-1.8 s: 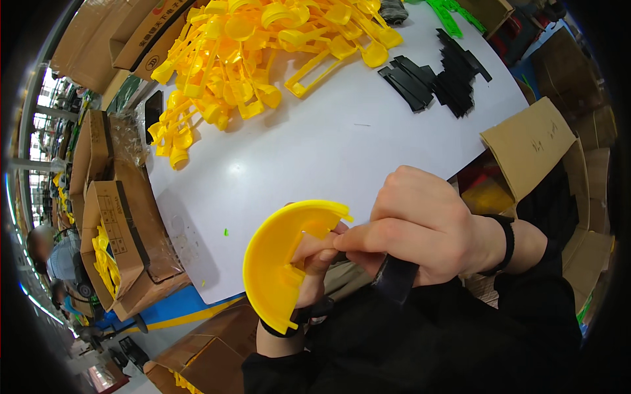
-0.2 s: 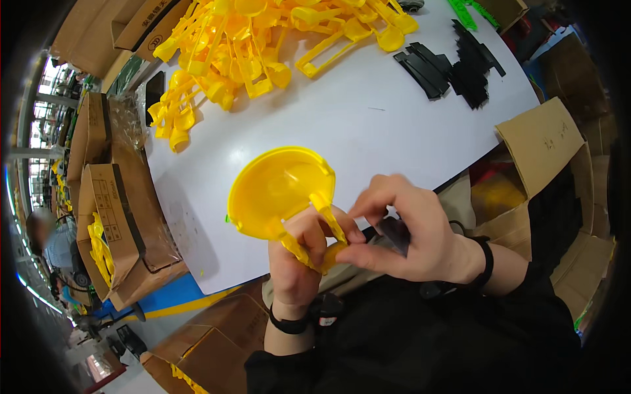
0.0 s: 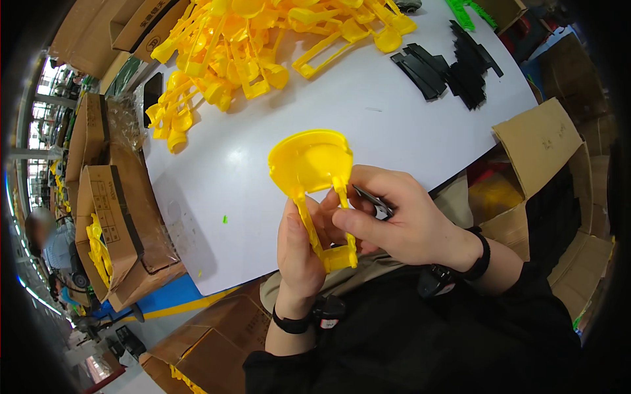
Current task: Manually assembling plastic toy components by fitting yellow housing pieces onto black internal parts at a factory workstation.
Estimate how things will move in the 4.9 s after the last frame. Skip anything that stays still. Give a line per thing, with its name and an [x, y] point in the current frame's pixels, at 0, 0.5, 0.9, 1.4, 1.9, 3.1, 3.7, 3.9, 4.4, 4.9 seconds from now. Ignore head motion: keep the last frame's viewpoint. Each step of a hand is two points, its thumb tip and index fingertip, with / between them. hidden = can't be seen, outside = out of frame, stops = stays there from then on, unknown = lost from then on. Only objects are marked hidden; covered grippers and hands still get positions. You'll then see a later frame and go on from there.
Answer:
yellow plastic housing: [319, 200] [308, 189] [299, 175] [316, 170] [308, 147] [313, 151] [314, 156] [311, 152] [298, 149] [303, 154]
black rectangular plate: [374, 203] [365, 176] [315, 186] [325, 180] [325, 157] [327, 159] [328, 165] [326, 160] [312, 157] [311, 162]
left hand: [272, 209]/[318, 219] [292, 204]/[320, 200] [305, 179]/[311, 171] [319, 161]/[322, 160] [305, 134]/[316, 142] [305, 133]/[316, 135] [311, 138]/[322, 144] [311, 136]/[320, 138] [293, 130]/[296, 122] [274, 129]/[306, 126]
right hand: [337, 224]/[332, 188] [360, 168]/[365, 153] [351, 219]/[334, 204] [333, 192]/[326, 177] [326, 169]/[332, 152] [334, 175]/[340, 155] [339, 190]/[341, 178] [338, 183]/[339, 175] [333, 179]/[323, 170] [323, 180]/[320, 179]

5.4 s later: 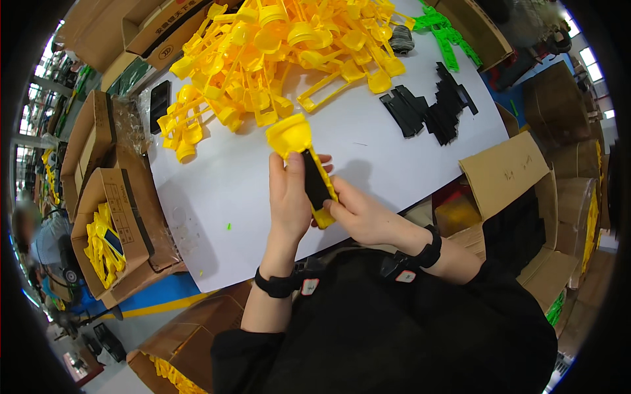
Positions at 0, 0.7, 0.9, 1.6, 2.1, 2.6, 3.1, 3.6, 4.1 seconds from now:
yellow plastic housing: [305, 169] [316, 163] [316, 168] [314, 175] [318, 186] [241, 193] [95, 225] [98, 240] [98, 240]
black rectangular plate: [313, 179] [324, 176] [321, 177] [313, 184] [320, 197] [239, 199] [99, 232] [98, 242] [98, 242]
black rectangular plate: hidden hidden hidden hidden hidden hidden [403, 115] [367, 123] [366, 157]
left hand: [288, 150]/[304, 149] [331, 207]/[316, 179] [321, 199]/[309, 184] [280, 194]/[318, 194] [278, 197]/[317, 194] [231, 202]/[246, 207] [98, 243]/[107, 242] [146, 206]/[138, 197] [266, 127]/[243, 121]
right hand: [323, 206]/[314, 200] [344, 205]/[334, 184] [330, 207]/[325, 188] [314, 168]/[309, 162] [311, 187]/[306, 180] [390, 132]/[402, 111] [401, 118]/[407, 109] [371, 120]/[369, 115] [374, 162]/[377, 145]

